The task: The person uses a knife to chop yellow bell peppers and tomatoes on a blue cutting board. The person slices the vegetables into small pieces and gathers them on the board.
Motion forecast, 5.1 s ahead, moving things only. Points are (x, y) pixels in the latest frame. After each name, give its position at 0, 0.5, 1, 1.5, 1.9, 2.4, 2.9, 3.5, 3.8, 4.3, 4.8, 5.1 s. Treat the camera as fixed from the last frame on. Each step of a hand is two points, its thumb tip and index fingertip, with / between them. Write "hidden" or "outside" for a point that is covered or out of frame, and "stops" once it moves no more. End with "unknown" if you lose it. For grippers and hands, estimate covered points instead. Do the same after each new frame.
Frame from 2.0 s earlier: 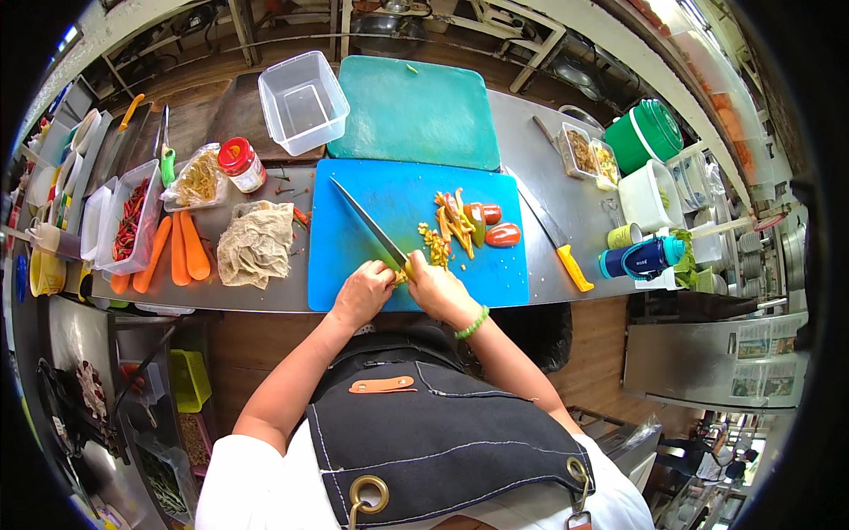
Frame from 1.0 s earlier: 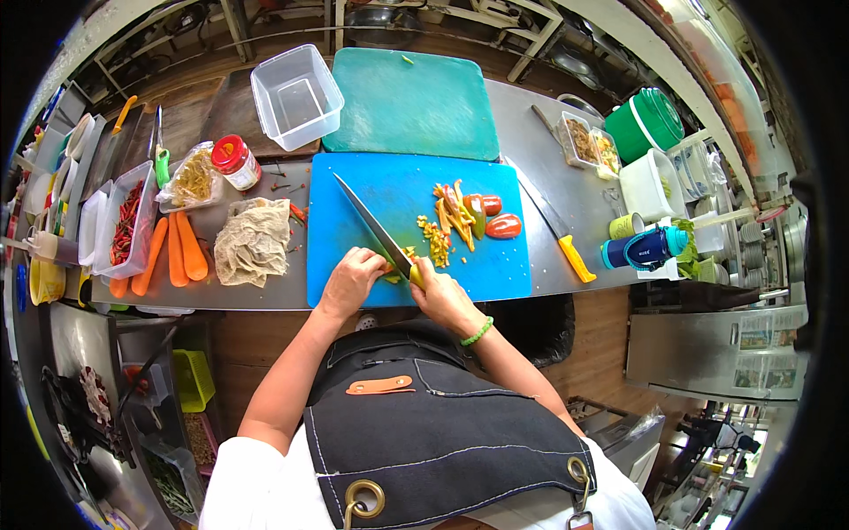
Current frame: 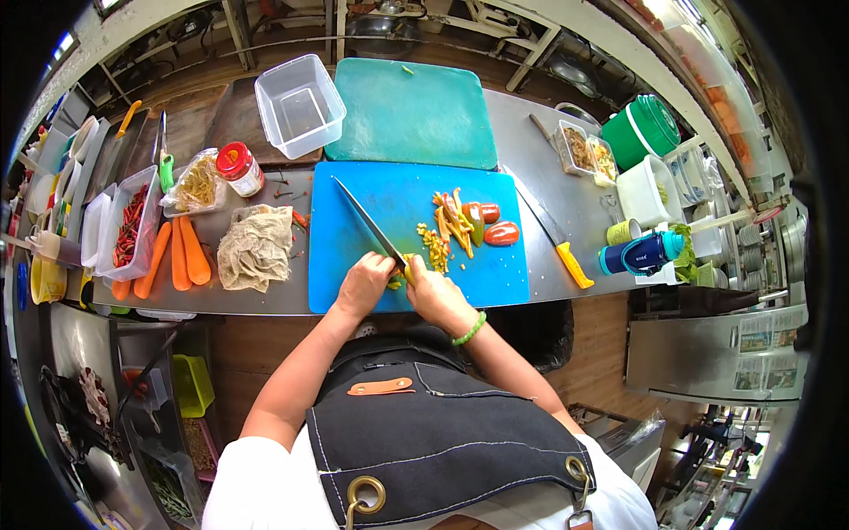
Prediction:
chef's knife with yellow-green handle: (378, 233) (377, 230) (379, 250) (370, 245) (382, 269) (400, 271) (413, 255) (424, 249) (409, 256) (406, 247) (386, 235) (384, 236)
bunch of bell pepper strips: (443, 213) (443, 213) (443, 213) (443, 213) (443, 213) (435, 206) (386, 262) (386, 261) (385, 261) (394, 270) stops
left hand: (393, 272)/(391, 270) (392, 271)/(391, 269) (385, 288)/(383, 285) (384, 288)/(383, 284) (425, 227)/(439, 213) (430, 216)/(431, 199) (385, 276)/(378, 236) (381, 265)/(378, 251) (383, 270)/(377, 253) (390, 283)/(385, 269) stops
right hand: (408, 284)/(416, 270) (405, 282)/(413, 267) (412, 300)/(420, 284) (399, 297)/(409, 282) (406, 308)/(413, 289) (427, 318)/(433, 300) (440, 305)/(449, 288) (444, 302)/(453, 286) (440, 308)/(447, 288) (436, 303)/(443, 285) (417, 289)/(424, 277) (414, 286)/(422, 274)

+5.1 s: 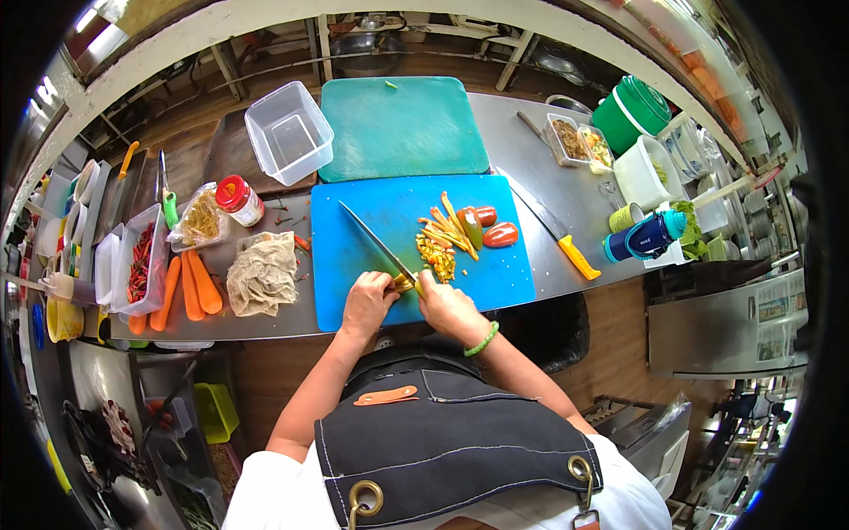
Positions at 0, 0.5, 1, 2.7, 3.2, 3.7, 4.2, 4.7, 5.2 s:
chef's knife with yellow-green handle: (386, 250) (401, 248) (393, 250) (408, 259) (408, 253) (405, 260) (407, 261) (400, 258) (390, 254)
right hand: (420, 296)/(427, 283) (430, 298)/(438, 281) (429, 301)/(435, 284) (437, 309)/(445, 294) (437, 306)/(445, 290) (438, 308)/(445, 291) (440, 308)/(447, 292) (435, 304)/(442, 291) (424, 300)/(431, 286)

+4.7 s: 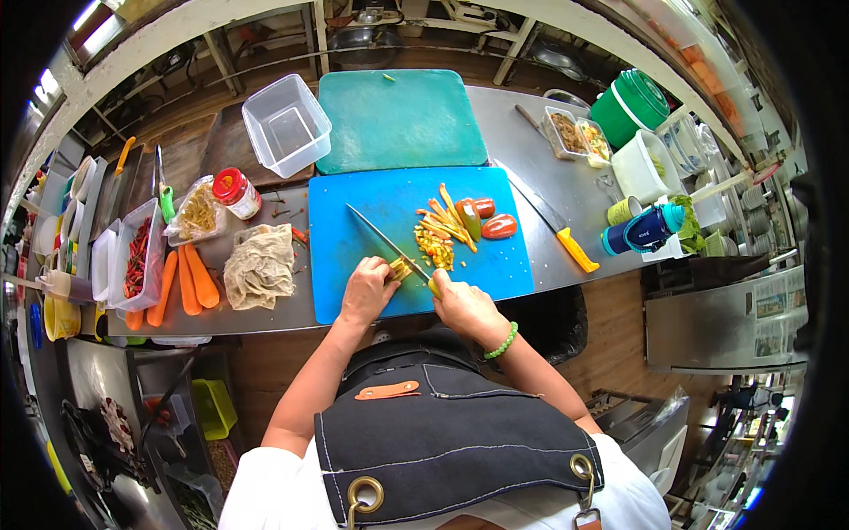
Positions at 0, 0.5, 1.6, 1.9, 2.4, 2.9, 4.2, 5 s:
chef's knife with yellow-green handle: (397, 250) (387, 247) (396, 244) (381, 231) (383, 238) (382, 246) (370, 240) (367, 233)
right hand: (433, 296)/(439, 283) (422, 292)/(428, 278) (431, 290)/(439, 277) (417, 274)/(423, 259) (414, 283)/(422, 268) (415, 294)/(421, 277) (407, 294)/(414, 277) (402, 279)/(410, 264)

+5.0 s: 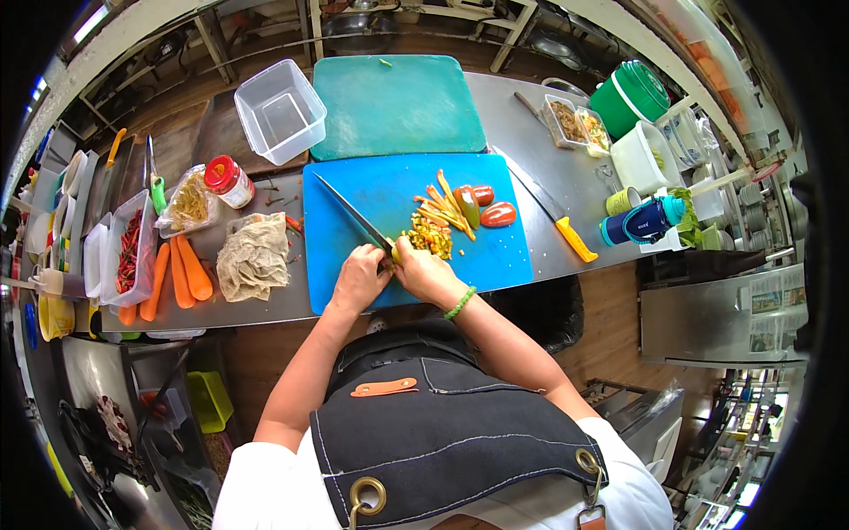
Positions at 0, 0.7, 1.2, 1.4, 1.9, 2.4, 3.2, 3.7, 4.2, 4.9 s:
chef's knife with yellow-green handle: (362, 221) (369, 235) (363, 225) (370, 243) (361, 238) (353, 234) (354, 271) (359, 265) (397, 229) (396, 230)
bunch of bell pepper strips: (440, 211) (440, 211) (440, 211) (440, 211) (440, 211) (440, 211) (433, 211) (425, 212) (378, 254) (382, 260)
left hand: (388, 270)/(384, 261) (387, 272)/(382, 265) (388, 277)/(382, 267) (383, 278)/(379, 272) (380, 278)/(378, 276) (374, 278)/(374, 275) (421, 221)/(421, 198) (410, 221)/(408, 208) (371, 273)/(367, 234) (384, 271)/(380, 252)
right hand: (398, 268)/(406, 252) (408, 280)/(415, 266) (399, 270)/(407, 255) (408, 289)/(416, 275) (396, 287)/(403, 275) (390, 286)/(396, 272) (387, 313)/(390, 299) (395, 308)/(401, 292) (425, 286)/(435, 273) (424, 283)/(434, 270)

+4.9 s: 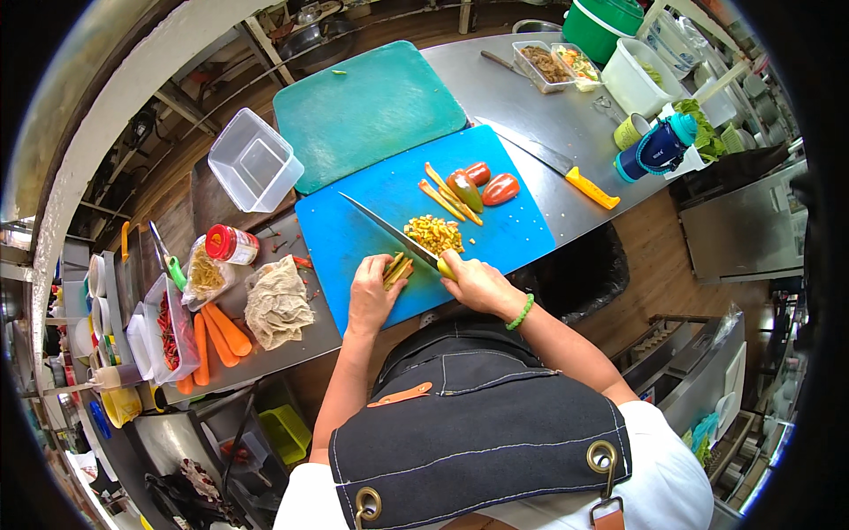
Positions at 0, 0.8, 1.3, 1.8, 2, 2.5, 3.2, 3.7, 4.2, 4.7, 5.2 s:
chef's knife with yellow-green handle: (401, 237) (384, 245) (377, 244) (368, 238) (377, 250) (386, 238) (379, 239) (371, 233) (380, 249) (371, 244) (373, 247)
left hand: (402, 281)/(392, 263) (403, 279)/(395, 276) (406, 280)/(397, 277) (406, 279)/(398, 274) (406, 279)/(398, 275) (413, 267)/(403, 262) (408, 273)/(404, 268) (410, 273)/(403, 267) (407, 283)/(401, 276) stops
right hand: (443, 282)/(451, 265) (433, 285)/(435, 267) (426, 282)/(429, 264) (417, 273)/(419, 255) (425, 286)/(426, 267) (435, 274)/(440, 258) (428, 280)/(430, 261) (417, 269)/(422, 252) (429, 285)/(434, 270) (421, 281)/(424, 266) (418, 285)/(424, 269)

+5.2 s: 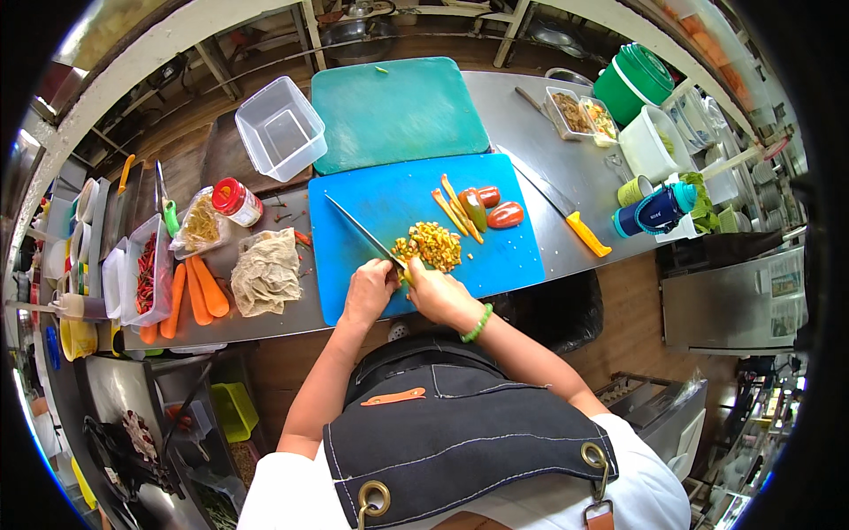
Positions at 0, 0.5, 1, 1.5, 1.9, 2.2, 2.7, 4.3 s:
chef's knife with yellow-green handle: (374, 240) (375, 246) (371, 251) (371, 253) (375, 244) (376, 259) (369, 255) (378, 291)
left hand: (395, 281)/(391, 274) (393, 288)/(389, 279) (392, 288)/(390, 279) (392, 290)/(389, 283) (391, 285)/(388, 276) (385, 282)/(383, 280) (384, 282)/(381, 280) (430, 234)/(436, 217)
right hand: (409, 286)/(418, 273) (416, 291)/(423, 276) (409, 294)/(415, 277) (407, 300)/(415, 286) (415, 289)/(423, 277) (416, 301)/(423, 288) (410, 298)/(417, 285) (411, 326)/(417, 309)

